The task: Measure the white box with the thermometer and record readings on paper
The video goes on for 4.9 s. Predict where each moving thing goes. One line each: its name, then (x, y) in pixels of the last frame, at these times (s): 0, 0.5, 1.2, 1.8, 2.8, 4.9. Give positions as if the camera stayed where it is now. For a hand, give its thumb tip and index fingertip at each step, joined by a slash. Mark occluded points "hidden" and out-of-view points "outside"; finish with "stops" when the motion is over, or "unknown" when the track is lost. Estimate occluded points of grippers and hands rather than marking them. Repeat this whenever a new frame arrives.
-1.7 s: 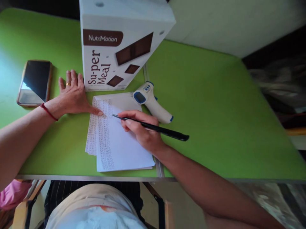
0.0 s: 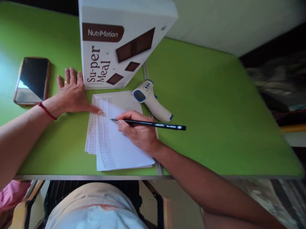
white NutriMotion Super Meal box: (121, 43) (121, 43) (121, 43) (121, 43) (114, 39) (106, 48)
black pen: (149, 124) (150, 123) (152, 123) (152, 123) (131, 122) (128, 121)
left hand: (104, 115)/(85, 68) (107, 113)/(83, 68) (105, 114)/(85, 69) (107, 113)/(79, 69) (102, 82)/(87, 51) (50, 73)/(43, 59)
right hand: (117, 121)/(115, 122) (118, 120)/(116, 120) (119, 120)/(118, 121) (120, 120)/(120, 121) (133, 109)/(118, 109) (139, 103)/(142, 98)

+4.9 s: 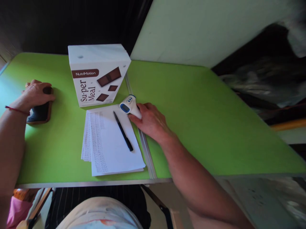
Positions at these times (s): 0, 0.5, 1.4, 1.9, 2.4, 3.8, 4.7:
white NutriMotion Super Meal box: (98, 76) (98, 76) (98, 75) (103, 76) (104, 76) (103, 77) (107, 77)
white and blue infrared thermometer: (131, 106) (131, 106) (132, 103) (120, 108) (115, 111) (115, 112) (123, 108)
right hand: (130, 115)/(133, 110) (131, 115)/(133, 110) (130, 111)/(135, 105) (119, 115)/(117, 121) (113, 115)/(113, 122) (110, 117)/(111, 122) (120, 121)/(120, 113)

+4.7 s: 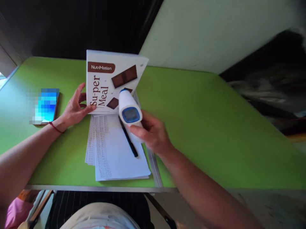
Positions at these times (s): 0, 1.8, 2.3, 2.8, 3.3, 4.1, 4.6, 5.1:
white NutriMotion Super Meal box: (113, 81) (105, 80) stops
white and blue infrared thermometer: (130, 113) (142, 116) stops
black pen: (128, 137) hidden (143, 135) (138, 139) stops
left hand: (97, 109)/(90, 85) (101, 123)/(84, 94) (101, 125)/(84, 92) (101, 125)/(85, 91) (101, 125)/(86, 90) (101, 125)/(87, 90) (102, 125)/(88, 91) (102, 124)/(85, 92)

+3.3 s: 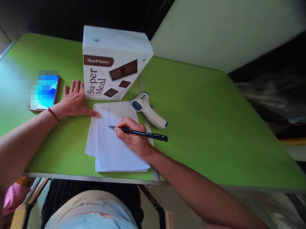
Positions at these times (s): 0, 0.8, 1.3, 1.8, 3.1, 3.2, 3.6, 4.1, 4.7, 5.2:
black pen: (139, 132) (141, 132) (140, 132) (141, 132) (141, 132) (142, 132) (143, 132) stops

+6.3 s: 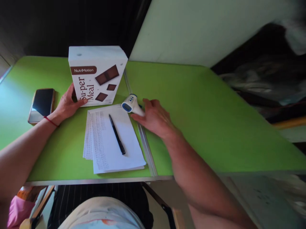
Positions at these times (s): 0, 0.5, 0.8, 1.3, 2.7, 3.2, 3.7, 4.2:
white and blue infrared thermometer: (133, 106) (121, 108) (117, 110) (118, 110) (124, 107) (130, 108) (133, 113) (133, 113)
black pen: (117, 134) (117, 134) (117, 134) (117, 134) (117, 134) (117, 134) (117, 134) (120, 119)
right hand: (132, 113)/(137, 104) (120, 113)/(119, 122) (115, 113)/(115, 120) (114, 114)/(115, 121) (115, 117)/(119, 116) (126, 117)/(133, 115) (109, 131)/(114, 126) (119, 124)/(116, 115)

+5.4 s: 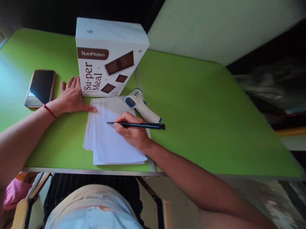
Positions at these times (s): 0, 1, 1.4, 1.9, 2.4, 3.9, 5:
black pen: (136, 125) (137, 125) (137, 125) (138, 125) (140, 123) (140, 123) (127, 124)
left hand: (100, 113)/(88, 76) (98, 113)/(89, 74) (100, 112)/(88, 75) (98, 113)/(89, 74) (98, 113)/(87, 75) (97, 112)/(87, 74) (98, 100)/(88, 72)
right hand: (113, 124)/(115, 127) (112, 124)/(117, 127) (113, 123)/(118, 127) (113, 123)/(118, 127) (114, 122)/(120, 126) (116, 122)/(120, 126) (128, 114)/(114, 113)

